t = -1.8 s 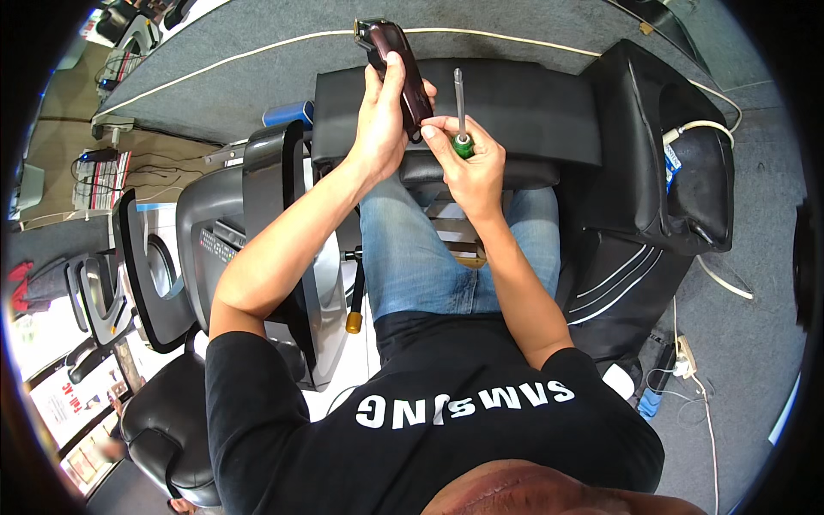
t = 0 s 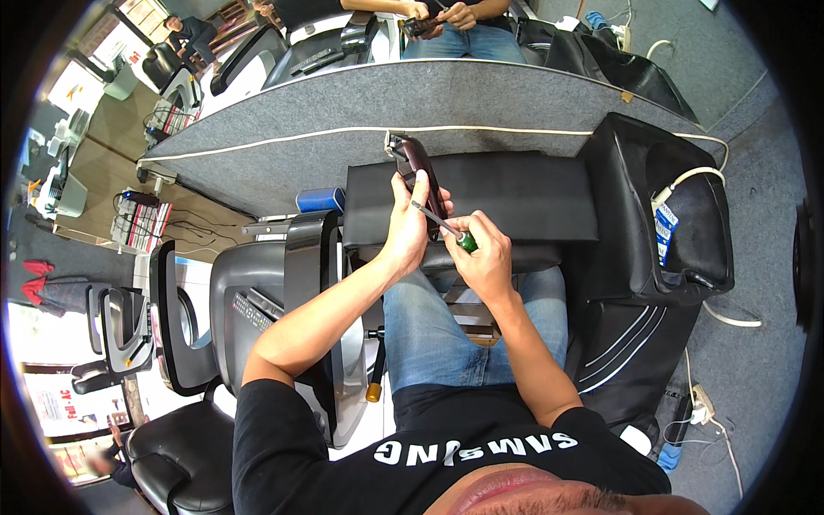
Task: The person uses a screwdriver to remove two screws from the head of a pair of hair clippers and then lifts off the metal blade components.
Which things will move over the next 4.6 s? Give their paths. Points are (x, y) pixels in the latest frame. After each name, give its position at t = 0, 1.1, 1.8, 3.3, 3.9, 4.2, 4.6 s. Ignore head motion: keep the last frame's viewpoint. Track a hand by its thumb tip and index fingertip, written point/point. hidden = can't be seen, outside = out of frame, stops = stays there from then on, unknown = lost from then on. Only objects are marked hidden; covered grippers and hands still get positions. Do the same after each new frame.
maroon and black hair clippers: (421, 178) (433, 183) stops
gold clipper blade plate: (389, 142) (410, 142) stops
left hand: (420, 171)/(422, 176) (432, 181)/(433, 181) stops

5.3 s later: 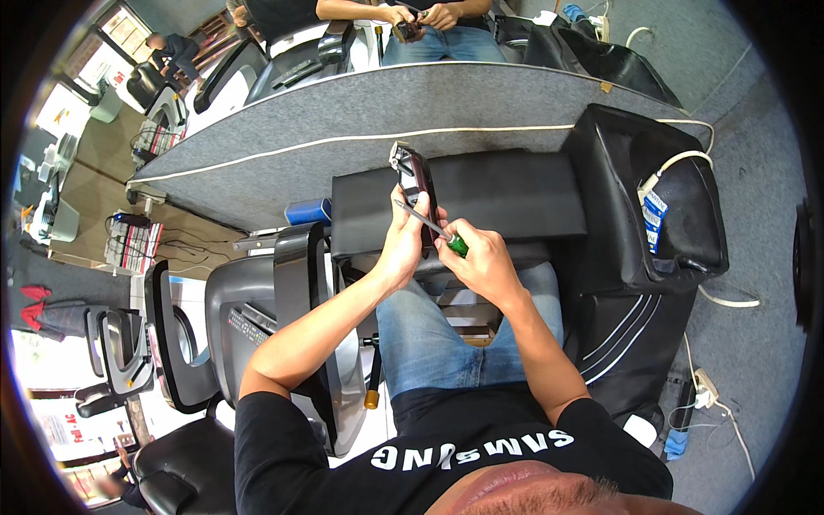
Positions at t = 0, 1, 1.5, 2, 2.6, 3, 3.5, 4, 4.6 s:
maroon and black hair clippers: (421, 192) (418, 192) (397, 178) (402, 174) (406, 174) (420, 177) stops
green-handled screwdriver: (444, 234) (445, 238) (460, 213) (478, 241) (477, 246) (484, 254) (487, 249) stops
gold clipper blade plate: (394, 152) (392, 151) (364, 141) (382, 132) (386, 132) (415, 131) (416, 133) (415, 137) (413, 139)
left hand: (421, 193)/(420, 188) (417, 189)/(421, 192) (390, 173)/(403, 179) (393, 167)/(407, 181) (401, 169)/(413, 181) (428, 181)/(417, 166) (428, 183)/(415, 166) (428, 183)/(412, 171) (419, 179)/(422, 179)
right hand: (439, 243)/(449, 235) (440, 246)/(449, 237) (450, 230)/(456, 223) (489, 257)/(483, 238) (489, 258)/(483, 241) (492, 270)/(492, 248) (492, 261)/(509, 251) stops

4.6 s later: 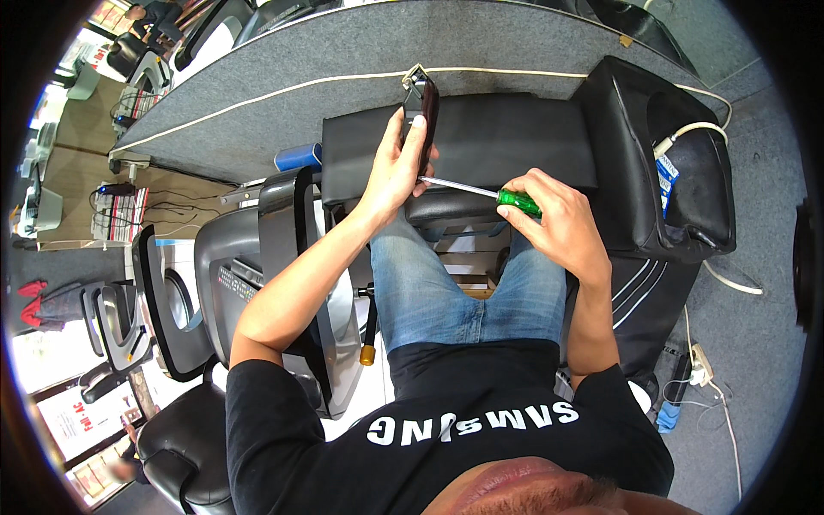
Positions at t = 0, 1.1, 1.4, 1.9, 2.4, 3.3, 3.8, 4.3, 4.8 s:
maroon and black hair clippers: (421, 120) (465, 156) (478, 159) (463, 142) (450, 136) (452, 157) (456, 162) stops
green-handled screwdriver: (493, 194) (500, 146) (518, 143) (512, 135) (541, 127) (522, 179) (530, 190) (525, 198) (532, 196)
gold clipper blade plate: (412, 75) (476, 117) (495, 114) (461, 96) (466, 96) (485, 132) (495, 145) (496, 156) (498, 154)
left hand: (419, 117)/(422, 118) (473, 174)/(452, 130) (467, 130)/(458, 120) (465, 88)/(483, 113) (454, 85)/(480, 104) (488, 124)/(491, 143) (502, 145)/(497, 154) (505, 155)/(492, 170) (504, 151)/(497, 166)
right hand: (505, 208)/(516, 195) (470, 147)/(478, 164) (492, 141)/(493, 159) (497, 137)/(493, 143) (550, 135)/(541, 126) (529, 190)/(523, 175) (540, 194)/(527, 187) (529, 202)/(515, 187) (545, 195)/(540, 180)

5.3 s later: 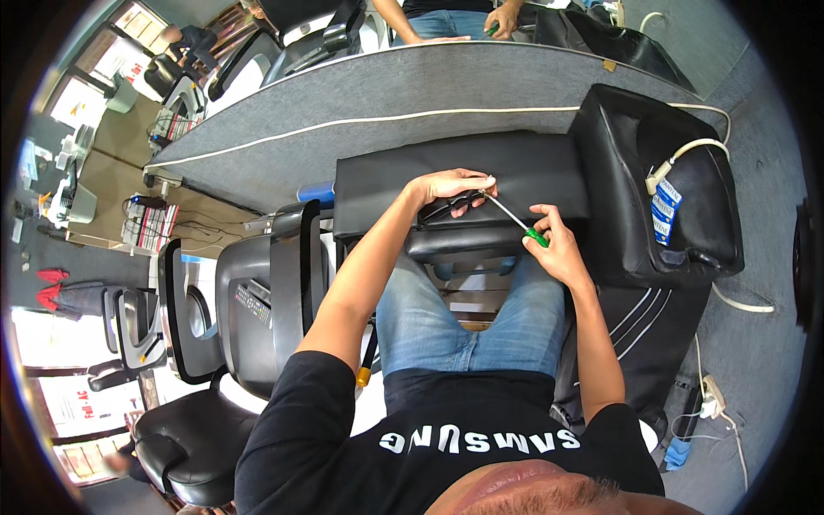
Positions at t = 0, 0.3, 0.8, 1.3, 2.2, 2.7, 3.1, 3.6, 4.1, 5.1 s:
green-handled screwdriver: (524, 225) (525, 224) (525, 219) (523, 217) (521, 213) (519, 188) (496, 171) (515, 210) (515, 209) (521, 200)
gold clipper blade plate: (491, 185) (488, 184) (486, 181) (484, 179) (486, 171) (476, 167) (474, 159) (477, 170) (477, 171) hidden
left hand: (495, 179)/(494, 199) (493, 177)/(493, 197) (489, 168)/(491, 192) (487, 167)/(490, 191) (488, 156)/(490, 178) (476, 152)/(483, 173) (471, 149)/(483, 171) (478, 161)/(483, 183) stops
right hand: (529, 236)/(534, 210) (532, 230)/(536, 207) (534, 224)/(537, 199) (527, 224)/(534, 201) (524, 218)/(527, 215) (509, 195)/(516, 196) (491, 174)/(494, 163) (512, 216)/(510, 203) (514, 216)/(512, 201) (524, 207)/(520, 180)

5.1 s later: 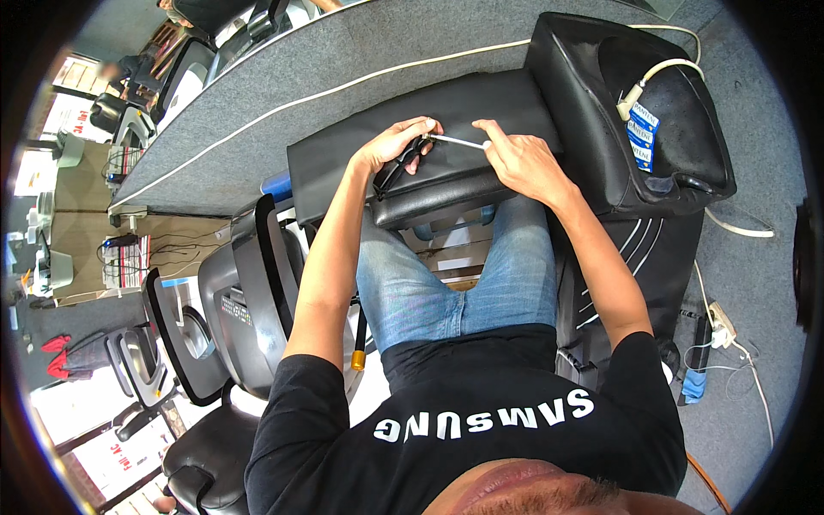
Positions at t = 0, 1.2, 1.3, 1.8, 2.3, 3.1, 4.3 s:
maroon and black hair clippers: (403, 160) (403, 160) (404, 160) (403, 160) (404, 160) (403, 160) (411, 137)
left hand: (434, 119)/(441, 134) (432, 118)/(440, 134) (431, 118)/(440, 134) (431, 117)/(439, 133) (431, 116)/(438, 133) (430, 115)/(436, 131) (451, 137)/(422, 120)
right hand: (487, 153)/(477, 126) (484, 155)/(473, 116) (483, 155)/(474, 115) (482, 153)/(476, 116) (480, 154)/(479, 123) (476, 163)/(480, 151) (474, 164)/(477, 154)

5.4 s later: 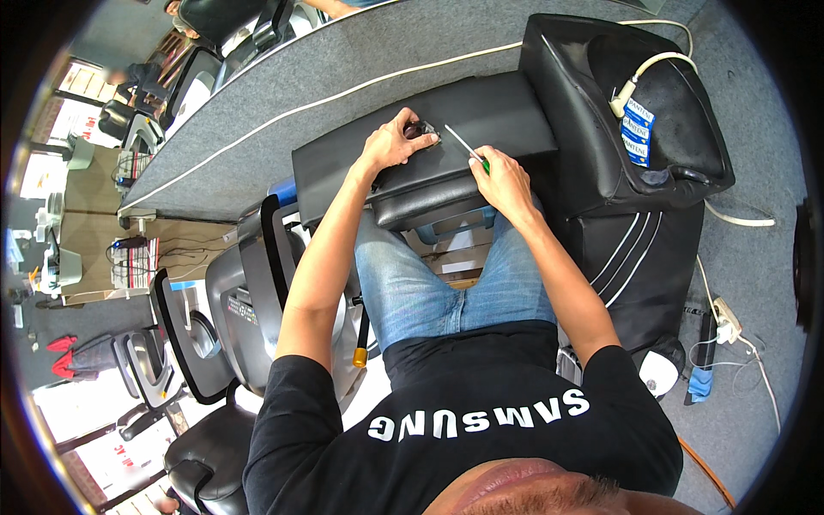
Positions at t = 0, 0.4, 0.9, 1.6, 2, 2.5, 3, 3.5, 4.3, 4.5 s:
maroon and black hair clippers: (404, 139) (406, 139) (408, 139) (409, 137) (405, 138) (392, 159) (404, 165) (401, 160) (376, 171) (373, 173)
green-handled screwdriver: (472, 152) (448, 123) (452, 126) (452, 121) (458, 122) (471, 123) (460, 127) (467, 125) (456, 181) (455, 183)
left hand: (441, 139)/(415, 127) (438, 140)/(414, 125) (438, 140)/(416, 124) (443, 142)/(417, 126) (441, 142)/(415, 127) (415, 112)/(417, 131) (427, 113)/(439, 139) (417, 109)/(427, 131) (414, 128)/(418, 149) (413, 133)/(417, 149)
right hand: (474, 159)/(479, 156) (434, 128)/(445, 135) (434, 132)/(441, 136) (437, 131)/(441, 141) (442, 127)/(445, 134) (450, 128)/(461, 136) (439, 131)/(438, 125) (448, 127)/(451, 124) (459, 195)/(451, 172) (457, 196)/(449, 173)

